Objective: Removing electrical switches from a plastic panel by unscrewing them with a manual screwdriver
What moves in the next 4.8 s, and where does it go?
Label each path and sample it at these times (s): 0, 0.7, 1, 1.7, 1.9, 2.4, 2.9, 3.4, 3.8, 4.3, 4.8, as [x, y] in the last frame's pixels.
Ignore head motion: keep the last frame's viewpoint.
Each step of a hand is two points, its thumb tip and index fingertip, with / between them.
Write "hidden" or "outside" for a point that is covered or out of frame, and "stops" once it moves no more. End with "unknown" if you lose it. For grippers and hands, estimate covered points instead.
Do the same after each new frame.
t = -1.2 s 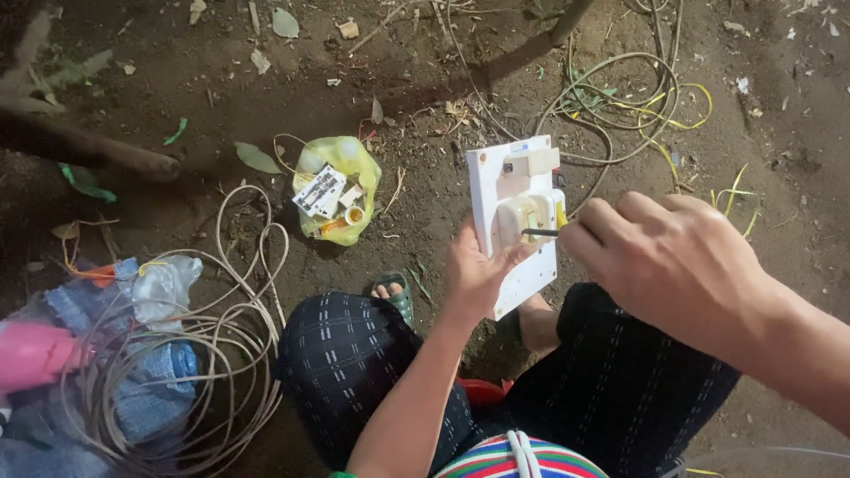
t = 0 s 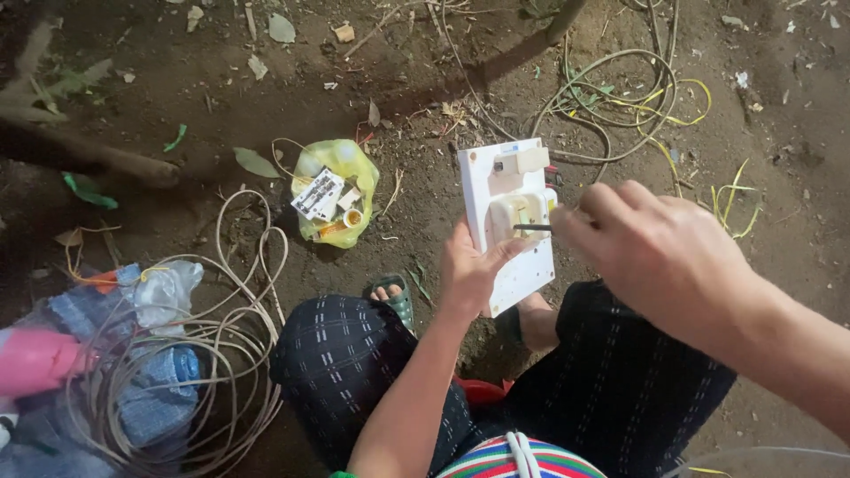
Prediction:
white plastic switch panel: [510, 223] [506, 224] [502, 221] [509, 218] [503, 218] [499, 221] [497, 219] [493, 214] [499, 206] [492, 212] [486, 210]
black-handled screwdriver: [546, 228] [554, 228] [551, 230] [570, 231] [554, 234] [554, 234] [554, 236] [543, 226] [558, 240] [548, 235] [547, 231]
left hand: [528, 243]/[496, 218] [526, 246]/[495, 217] [523, 240]/[488, 221] [533, 240]/[501, 236] [524, 240]/[491, 230] [520, 246]/[488, 232] [523, 241]/[488, 237] [520, 239]/[485, 228] [518, 247]/[488, 239] [519, 244]/[481, 233] [514, 240]/[478, 211]
right hand: [600, 233]/[570, 207] [561, 236]/[602, 242] [575, 250]/[587, 240] [580, 248]/[582, 193] [596, 236]/[576, 211] [605, 236]/[579, 209] [577, 232]/[567, 214] [584, 236]/[561, 205] [569, 252]/[566, 236] [552, 304]/[586, 255] [543, 279]/[554, 206]

